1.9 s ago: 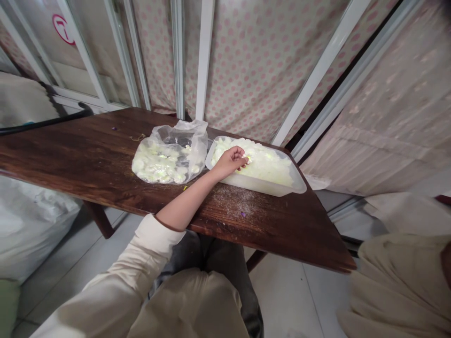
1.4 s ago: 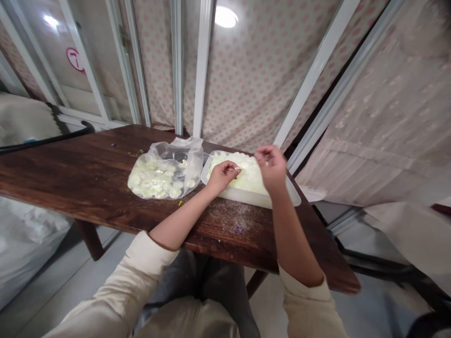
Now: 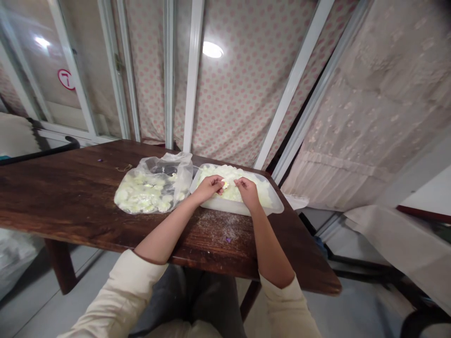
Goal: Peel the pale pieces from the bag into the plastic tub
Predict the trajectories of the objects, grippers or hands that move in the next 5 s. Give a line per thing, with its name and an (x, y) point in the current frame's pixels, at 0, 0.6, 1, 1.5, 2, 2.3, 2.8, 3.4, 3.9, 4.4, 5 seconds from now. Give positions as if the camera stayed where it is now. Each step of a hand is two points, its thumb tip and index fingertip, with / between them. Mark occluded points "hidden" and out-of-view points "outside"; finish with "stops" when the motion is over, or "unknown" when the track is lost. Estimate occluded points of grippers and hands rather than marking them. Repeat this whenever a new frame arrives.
left hand: (228, 182)/(225, 185) (229, 185)/(225, 184) (231, 186)/(229, 188) (229, 187)/(229, 186) (227, 183)/(224, 182) (230, 187)/(226, 184) (230, 189)/(228, 188) (230, 189)/(229, 186) (232, 192)/(229, 191) (227, 182)/(224, 187) (231, 186)/(228, 190)
right hand: (236, 180)/(237, 187) (229, 183)/(229, 187) (230, 183)/(232, 191) (233, 181)/(239, 190) (230, 183)/(228, 183) (230, 183)/(230, 188) (229, 184)/(234, 192) (231, 184)/(238, 191) (229, 185)/(235, 192) (235, 180)/(237, 182) (231, 182)/(232, 190)

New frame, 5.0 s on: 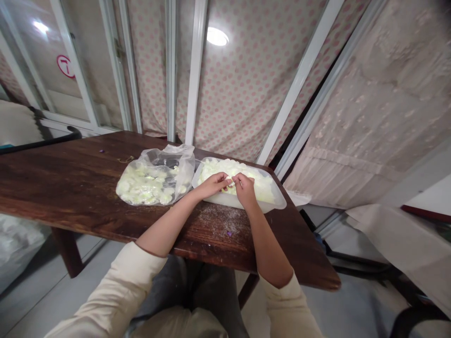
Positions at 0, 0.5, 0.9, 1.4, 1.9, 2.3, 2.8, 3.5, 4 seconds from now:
right hand: (233, 177)/(234, 185) (234, 177)/(234, 182) (242, 174)/(241, 177) (232, 177)/(234, 183) (234, 177)/(235, 184) (233, 177)/(234, 184) (234, 176)/(234, 180) (235, 177)/(235, 182) (240, 175)/(238, 182)

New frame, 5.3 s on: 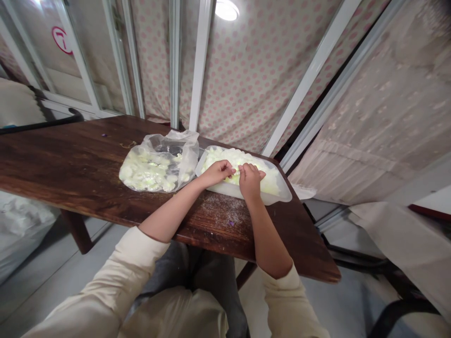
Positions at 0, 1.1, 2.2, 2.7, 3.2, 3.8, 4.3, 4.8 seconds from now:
left hand: (237, 171)/(231, 174) (234, 169)/(223, 163) (235, 171)/(226, 165) (234, 169)/(235, 170) (236, 170)/(231, 161) (236, 171)/(233, 174) (236, 170)/(231, 171) (236, 169)/(230, 169)
right hand: (240, 167)/(240, 173) (249, 163)/(247, 172) (240, 166)/(240, 172) (249, 164)/(246, 170) (238, 166)/(237, 173) (237, 168)/(238, 173) (237, 168)/(238, 176) (248, 163)/(247, 171)

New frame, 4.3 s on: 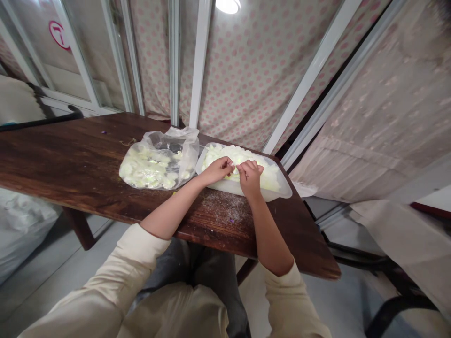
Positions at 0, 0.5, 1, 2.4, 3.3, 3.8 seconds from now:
left hand: (236, 168)/(231, 169) (236, 166)/(230, 167) (237, 168)/(234, 166) (236, 171)/(236, 166) (235, 172)/(235, 167) (237, 172)/(235, 159)
right hand: (237, 166)/(238, 174) (249, 160)/(247, 168) (241, 163)/(240, 171) (237, 165)/(238, 173) (251, 160)/(248, 167) (238, 164)/(239, 170)

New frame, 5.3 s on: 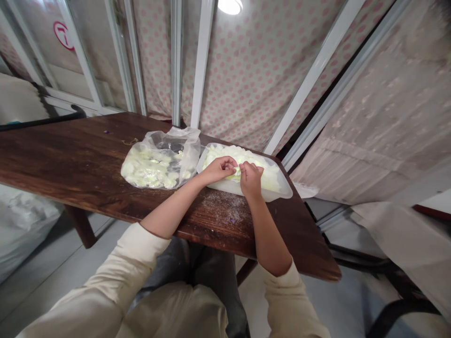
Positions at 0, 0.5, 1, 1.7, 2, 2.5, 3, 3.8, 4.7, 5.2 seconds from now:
right hand: (241, 165)/(240, 173) (240, 165)/(240, 173) (241, 165)/(240, 173) (242, 164)/(240, 173) (247, 163)/(245, 173) (252, 161)/(253, 166) (241, 165)/(240, 169) (237, 166)/(237, 169) (243, 163)/(241, 165) (238, 166)/(237, 171)

